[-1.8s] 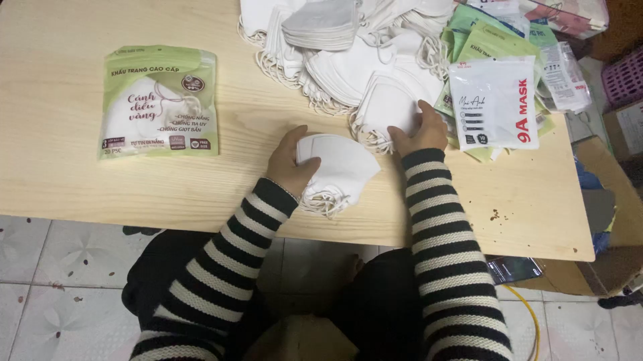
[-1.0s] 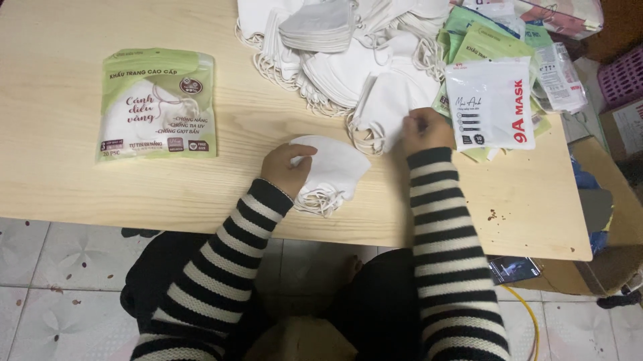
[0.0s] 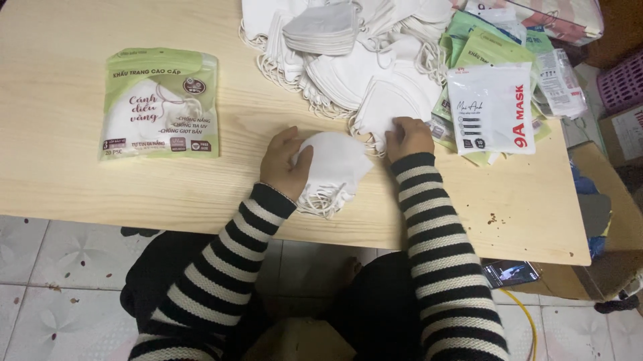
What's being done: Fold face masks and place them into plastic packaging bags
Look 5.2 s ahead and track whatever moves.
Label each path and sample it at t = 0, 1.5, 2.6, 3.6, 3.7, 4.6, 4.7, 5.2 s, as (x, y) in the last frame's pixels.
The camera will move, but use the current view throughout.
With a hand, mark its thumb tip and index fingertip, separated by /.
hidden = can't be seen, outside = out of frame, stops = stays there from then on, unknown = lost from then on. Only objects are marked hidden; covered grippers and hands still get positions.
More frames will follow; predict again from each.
white face mask: (390, 106) (325, 152) hidden hidden hidden hidden hidden hidden
white face mask: hidden (393, 108) (360, 143) (335, 165) (335, 164) hidden hidden hidden
white face mask: hidden hidden hidden (391, 103) (391, 104) (384, 136) (372, 137) (338, 152)
left hand: (309, 149)/(307, 141) (295, 133)/(305, 130) (302, 140)/(309, 151) (314, 148)/(312, 144) (312, 148)/(311, 143) (307, 147)/(307, 163) (303, 146)/(307, 160) (305, 147)/(305, 148)
right hand: (391, 132)/(396, 120) (360, 141)/(360, 134) (376, 146)/(372, 139) (389, 133)/(392, 125) (395, 130)/(397, 123) (403, 146)/(413, 136) (390, 153)/(396, 142) (352, 166)/(353, 158)

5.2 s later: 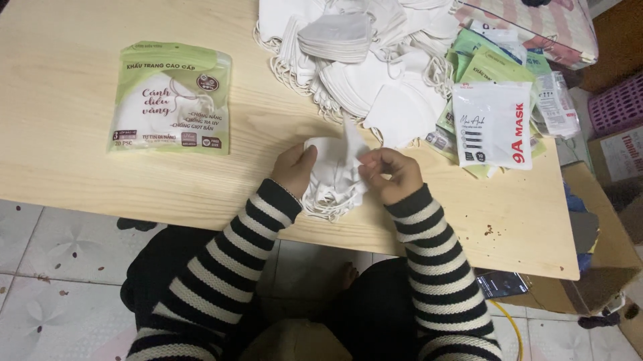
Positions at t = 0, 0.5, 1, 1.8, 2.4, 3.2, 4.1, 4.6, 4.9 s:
stack of white face masks: (329, 179) (330, 180) (340, 176) (333, 183) (331, 178) (386, 127) (391, 122) stops
white face mask: (347, 155) (334, 167) (343, 168) hidden hidden hidden hidden hidden hidden
white face mask: (404, 113) (404, 113) (400, 111) (340, 167) (288, 117) (331, 165) hidden hidden hidden
left hand: (313, 149)/(312, 150) (312, 128)/(313, 150) (320, 158)/(321, 125) (313, 136)/(324, 147) (263, 111)/(272, 108) (317, 138)/(323, 149) (318, 144)/(328, 146) (320, 143)/(328, 156) (314, 143)/(320, 154)
right hand: (360, 170)/(361, 162) (347, 173)/(345, 169) (375, 136)/(391, 126) (361, 173)/(359, 169) (332, 174)/(351, 137) (395, 136)/(418, 114) (357, 152)/(362, 148) (388, 142)/(412, 117) (391, 140)/(416, 119)

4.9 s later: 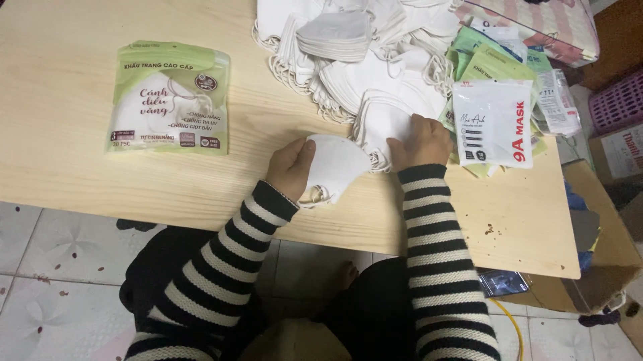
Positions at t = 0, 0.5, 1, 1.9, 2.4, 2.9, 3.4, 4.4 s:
stack of white face masks: (333, 166) (320, 158) (334, 172) (332, 167) (320, 166) (334, 167) (333, 171) (332, 171)
white face mask: (390, 123) (386, 137) (337, 169) (335, 162) hidden hidden hidden hidden
white face mask: hidden hidden (393, 121) (388, 126) (359, 156) (337, 162) (336, 166) hidden
white face mask: hidden hidden hidden hidden hidden (392, 118) (385, 128) (335, 166)
left hand: (313, 143)/(319, 154) (301, 135)/(311, 138) (318, 141)/(326, 154) (311, 144)/(316, 156) (313, 144)/(315, 154) (314, 147)/(316, 148) (310, 148)/(313, 148) (320, 143)/(319, 144)
right hand: (391, 139)/(416, 118) (409, 129)/(422, 126) (352, 156)/(360, 150) (406, 129)/(410, 128) (377, 139)/(384, 133) (374, 133)/(379, 130) (400, 130)/(410, 124) (374, 138)/(377, 135)

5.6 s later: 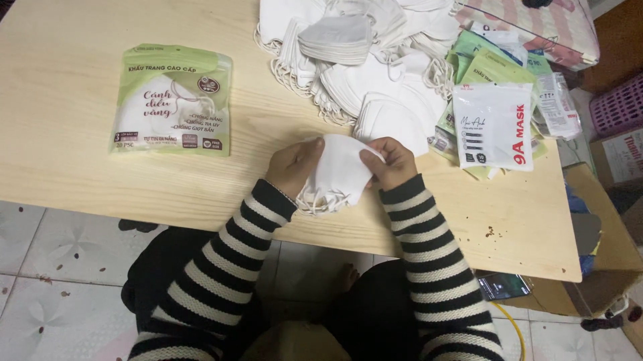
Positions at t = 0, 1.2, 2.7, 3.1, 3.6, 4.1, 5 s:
white face mask: (396, 124) (393, 140) (333, 170) hidden hidden hidden hidden
white face mask: hidden hidden (396, 120) (347, 162) (333, 168) (332, 169) hidden
white face mask: hidden hidden hidden hidden (390, 121) (388, 127) (394, 137)
left hand: (323, 146)/(323, 154) (312, 144)/(316, 143) (316, 149)/(316, 154) (312, 145)/(312, 146) stops
right hand: (363, 153)/(365, 150) (423, 130)/(427, 131) (414, 132)/(420, 133) (364, 162)/(370, 158) (370, 149)/(374, 144) (394, 147)/(393, 140) (397, 151)/(398, 147)

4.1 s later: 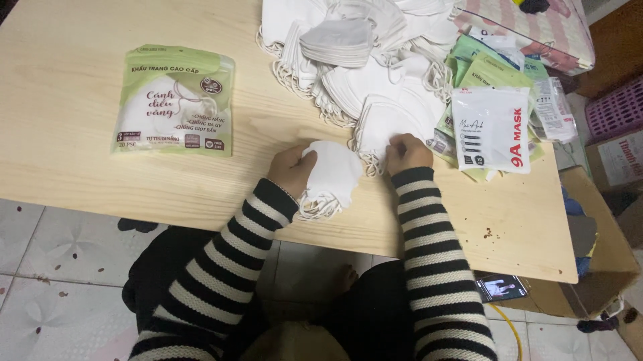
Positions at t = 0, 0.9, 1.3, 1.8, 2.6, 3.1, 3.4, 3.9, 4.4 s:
white face mask: (388, 128) (395, 138) (332, 172) (338, 172) hidden hidden hidden hidden hidden
white face mask: hidden hidden (391, 126) (387, 127) (384, 146) (334, 172) (338, 171) hidden hidden
white face mask: hidden hidden hidden hidden hidden (392, 124) (389, 125) (392, 135) (383, 196)
left hand: (323, 150)/(317, 146) (318, 150)/(314, 142) (318, 145)/(320, 147) (323, 154)/(315, 140) (322, 152)/(314, 138) (322, 155)/(320, 145) (318, 160)/(310, 131) (321, 152)/(325, 157) (330, 161)/(324, 158)
right hand: (394, 148)/(393, 142) (398, 153)/(398, 148) (347, 183)/(347, 179) (387, 151)/(395, 139) (398, 157)/(398, 151) (357, 160)/(356, 158) (386, 151)/(392, 138) (398, 147)/(403, 143) (377, 162)/(379, 161)

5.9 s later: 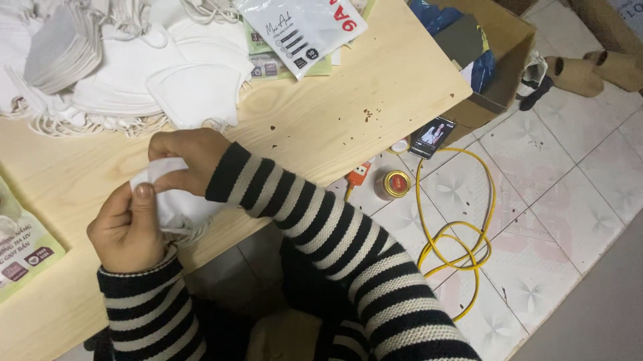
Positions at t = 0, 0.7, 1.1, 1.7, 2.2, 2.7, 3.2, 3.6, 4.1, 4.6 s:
stack of white face masks: (186, 211) (186, 211) (186, 211) (159, 211) (163, 147) (115, 109) (54, 105) stops
white face mask: (169, 189) (178, 198) (167, 216) outside outside (90, 181) (103, 182) (75, 186) hidden hidden
white face mask: hidden hidden hidden hidden hidden hidden (196, 102) (171, 161) (157, 180) (140, 177)
left hand: (143, 186)/(149, 177) (142, 196)/(153, 186) (146, 207)/(145, 186) outside outside (59, 177)/(73, 161) (77, 178)/(89, 163) (68, 177)/(80, 157) (110, 176)/(120, 162) (80, 174)/(87, 156)
right hand: (152, 188)/(161, 169) (175, 183)/(169, 166) (170, 192)/(170, 181) (178, 214)/(160, 160) (205, 146)/(202, 113) (199, 114)/(190, 61) (207, 115)/(199, 80) (163, 139)/(163, 123) (155, 154)/(161, 143) (205, 113)/(207, 71)

